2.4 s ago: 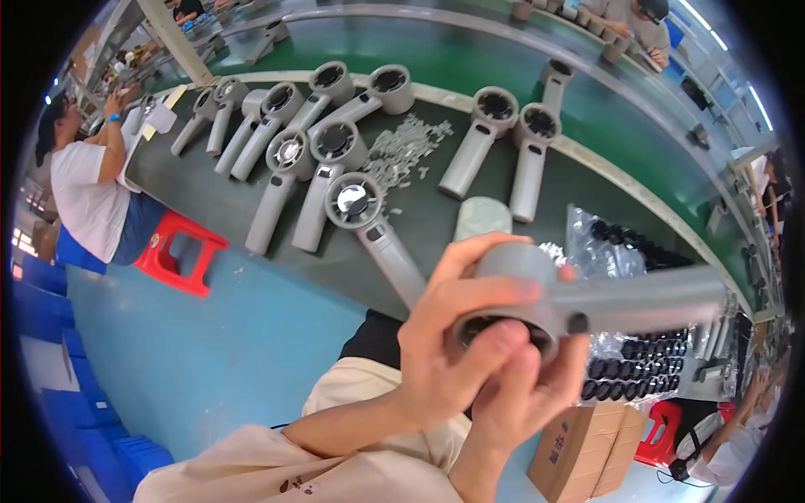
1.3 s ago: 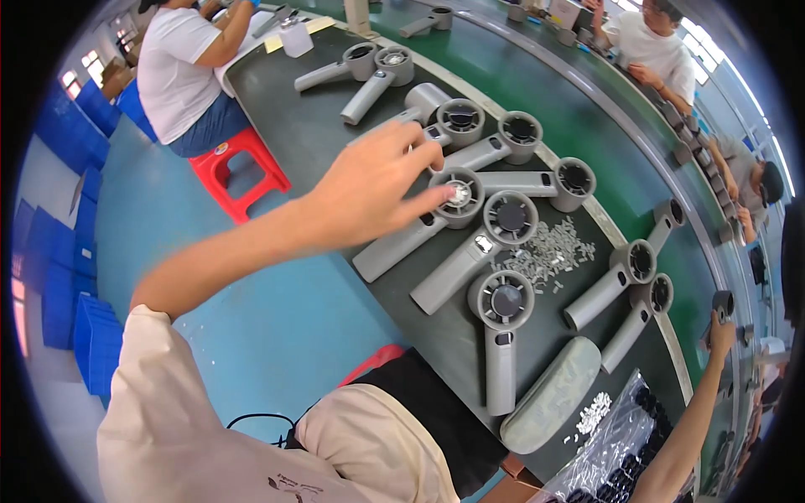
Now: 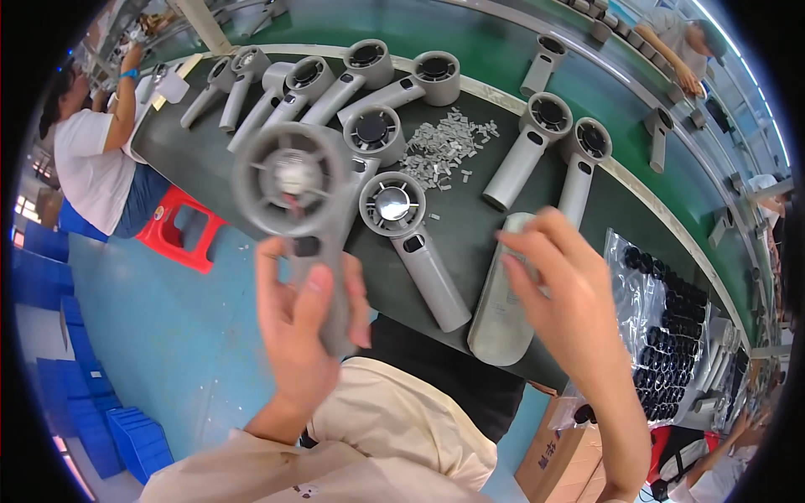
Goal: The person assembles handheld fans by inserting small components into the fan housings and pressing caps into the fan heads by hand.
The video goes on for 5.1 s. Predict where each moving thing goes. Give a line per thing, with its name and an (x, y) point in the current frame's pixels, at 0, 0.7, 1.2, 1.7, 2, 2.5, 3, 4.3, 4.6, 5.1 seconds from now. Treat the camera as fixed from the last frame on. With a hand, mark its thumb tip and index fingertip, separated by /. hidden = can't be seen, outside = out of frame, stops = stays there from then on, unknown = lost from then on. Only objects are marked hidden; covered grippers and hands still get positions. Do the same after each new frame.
grey handheld fan: (306, 233) (394, 260) (462, 278) (477, 293) (496, 299) (529, 312) (531, 304) (559, 360) (559, 364) (552, 332)
round black cap: hidden hidden hidden hidden hidden hidden (637, 267) hidden hidden (597, 323)
small grey plastic clip: hidden hidden (498, 283) (513, 298) hidden hidden hidden hidden hidden hidden
left hand: (318, 266)/(306, 239) (393, 309)/(376, 271) (453, 339)/(425, 284) (472, 356)/(438, 312) (480, 364)/(452, 319) (501, 362)/(495, 313) (499, 332)/(516, 316) (530, 439)/(527, 318) (527, 443)/(533, 322) (536, 400)/(531, 298)
right hand: (516, 261)/(515, 243) (459, 208)/(456, 201) (520, 294)/(510, 268) (541, 306)/(555, 287) (546, 337)/(577, 304) (668, 265)/(668, 258) (637, 273)/(647, 267) (577, 398)/(643, 356) (574, 404)/(634, 349) (574, 375)/(630, 293)

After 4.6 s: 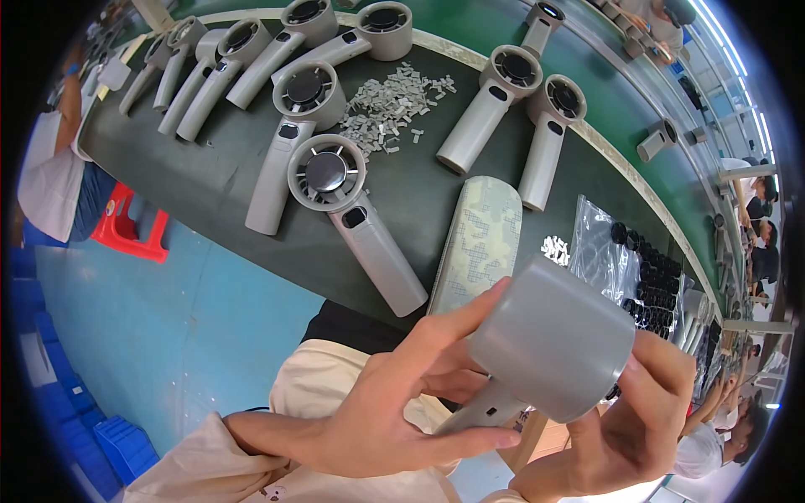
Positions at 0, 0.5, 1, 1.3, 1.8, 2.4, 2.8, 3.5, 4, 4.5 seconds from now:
grey handheld fan: (531, 358) (520, 319) (573, 313) (584, 328) (585, 347) (577, 331) (553, 310) (505, 326) (581, 365) (570, 308)
round black cap: hidden (577, 315) (581, 343) (582, 369) (581, 401) (562, 371) (610, 415) (589, 423) (571, 405) (547, 336)
left hand: (498, 443)/(498, 313) (505, 399)/(495, 276) (561, 397)/(573, 255) (564, 401)/(591, 300) (577, 421)/(588, 348) (567, 431)/(593, 317) (598, 449)/(556, 230) (579, 462)/(562, 248) (525, 394)/(351, 80) (519, 369)/(483, 171)
right hand: (549, 402)/(622, 349) (549, 374)/(616, 280) (605, 370)/(613, 265) (582, 400)/(617, 293) (585, 425)/(628, 329) (537, 384)/(619, 308) (614, 430)/(644, 323) (600, 432)/(620, 315) (599, 436)/(671, 331) (475, 406)/(493, 388)

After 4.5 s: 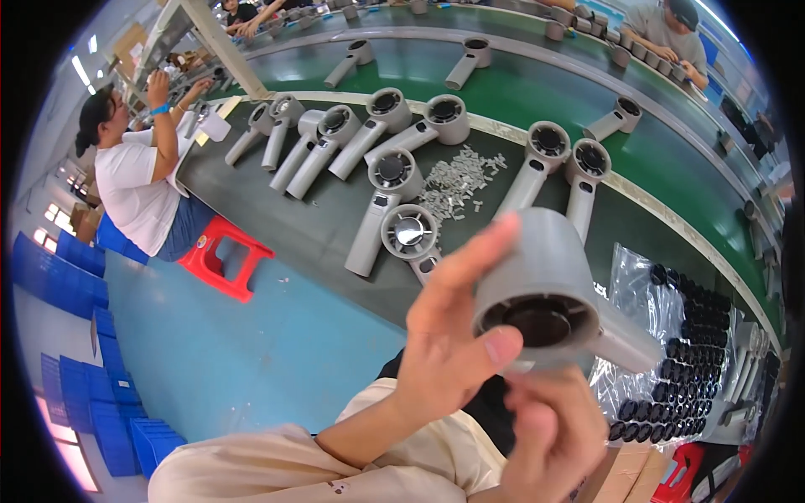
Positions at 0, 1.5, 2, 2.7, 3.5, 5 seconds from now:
grey handheld fan: (556, 302) (577, 340) (556, 336) (561, 274) (682, 108) (553, 97)
grey handheld fan: (298, 146) (298, 146) (298, 146) (298, 146) (291, 136) (333, 186)
round black cap: (541, 323) (584, 340) (542, 334) (500, 333) hidden hidden
left hand: (517, 342)/(493, 219) (544, 348)/(540, 274) (458, 310)/(526, 266) (495, 334)/(466, 274) (311, 146)/(297, 131) (311, 203)/(343, 200)
right hand: (504, 407)/(518, 389) (655, 379)/(590, 321) (587, 399)/(575, 327) (489, 363)/(540, 298) (674, 138)/(687, 144) (574, 304)/(573, 287)

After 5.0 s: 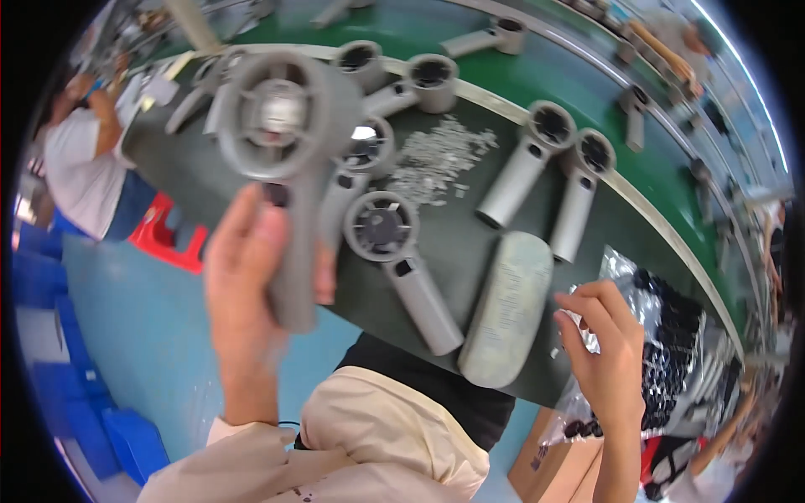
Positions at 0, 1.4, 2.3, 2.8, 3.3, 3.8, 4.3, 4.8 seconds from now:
grey handheld fan: (287, 170) (472, 289) (494, 315) (563, 348) (577, 363) (556, 363) (556, 382) (566, 398)
round black cap: hidden hidden hidden hidden (612, 412) (646, 415) (637, 416) (641, 426)
small grey plastic clip: hidden (595, 322) (555, 346) (537, 355) hidden hidden hidden hidden
left hand: (256, 198)/(299, 185) (453, 346)/(448, 288) (468, 374)/(468, 322) (508, 391)/(507, 334) (544, 404)/(550, 358) (529, 395)/(533, 355) (525, 459)/(526, 312) (513, 487)/(535, 341)
right hand: (560, 314)/(563, 298) (609, 322)/(613, 303) (554, 366)/(587, 362) (634, 367)/(645, 372) (604, 421)/(616, 414) (624, 455)/(666, 399) (604, 455)/(669, 391) (574, 461)/(661, 411)

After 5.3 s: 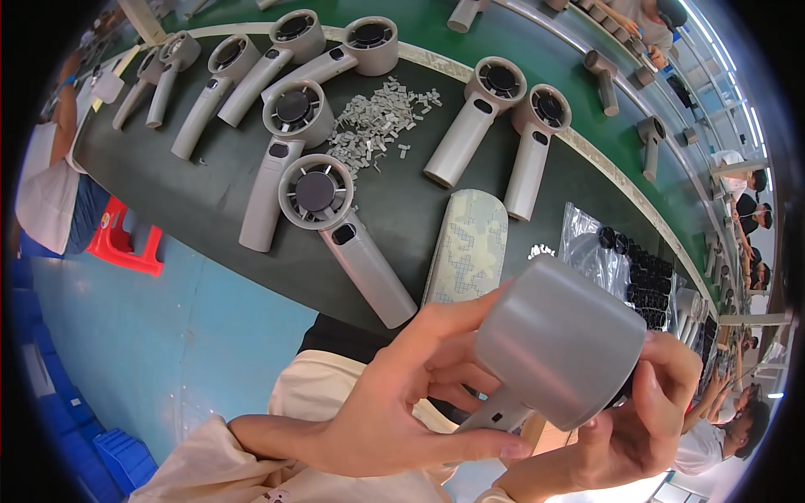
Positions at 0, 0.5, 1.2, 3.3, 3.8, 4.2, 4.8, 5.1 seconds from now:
grey handheld fan: (541, 362) (530, 353) (552, 373) (564, 61) stops
grey handheld fan: (601, 80) (601, 80) (601, 80) (390, 108) (631, 199) (611, 187) (580, 188) (590, 176)
grey handheld fan: (652, 143) (652, 143) (652, 143) (652, 143) (652, 143) (652, 143) (540, 9) outside
round black cap: (625, 389) (637, 391) (653, 393) hidden hidden hidden hidden hidden
left hand: (499, 455)/(497, 308) (496, 445)/(492, 300) (509, 467)/(515, 315) (393, 120)/(352, 86) (619, 224)/(610, 165) (580, 88)/(554, 78) (516, 14)/(500, 18) outside
right hand: (562, 422)/(635, 368) (559, 402)/(621, 351) (577, 413)/(661, 360) unknown

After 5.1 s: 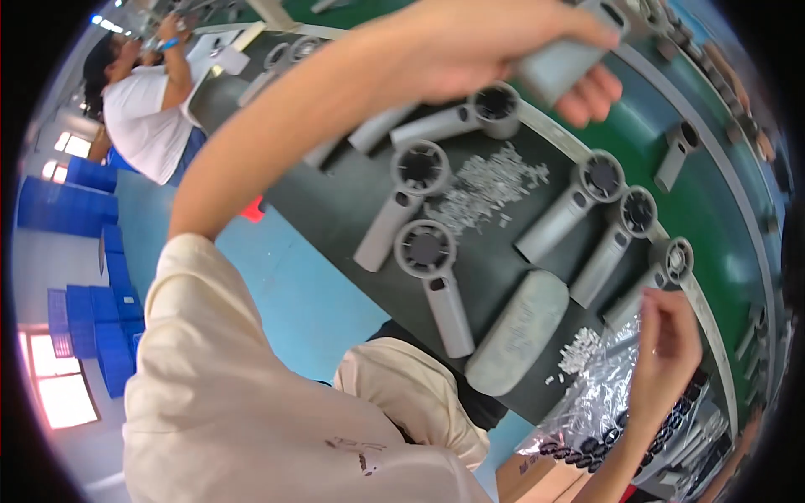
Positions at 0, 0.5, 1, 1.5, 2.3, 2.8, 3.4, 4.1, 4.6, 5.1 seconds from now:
grey handheld fan: (572, 53) (201, 303) (236, 345) (367, 368) (543, 374) (556, 381) (561, 400) (517, 388) (528, 425) (537, 440)
round black cap: hidden hidden hidden hidden (651, 328) (651, 328) (651, 333) (639, 411) (570, 467) (566, 479)
small grey plastic clip: hidden hidden (519, 237) (488, 387) hidden hidden hidden hidden hidden hidden
left hand: (617, 28)/(611, 60) (344, 330)/(355, 319) (358, 375)/(370, 354) (425, 399)/(432, 368) (497, 407)/(504, 374) (503, 407)/(518, 373) (505, 406)/(525, 386) (504, 421)/(536, 378) (484, 464)/(516, 349) (480, 477)/(535, 396)
right hand: (648, 299)/(645, 294) (498, 232)/(500, 220) (522, 246)/(529, 240) (488, 398)/(498, 390) (556, 400)/(571, 395) (563, 410)/(588, 416) (647, 341)/(660, 331) (630, 426)/(674, 391) (544, 480)/(607, 463) (531, 476)/(588, 470)

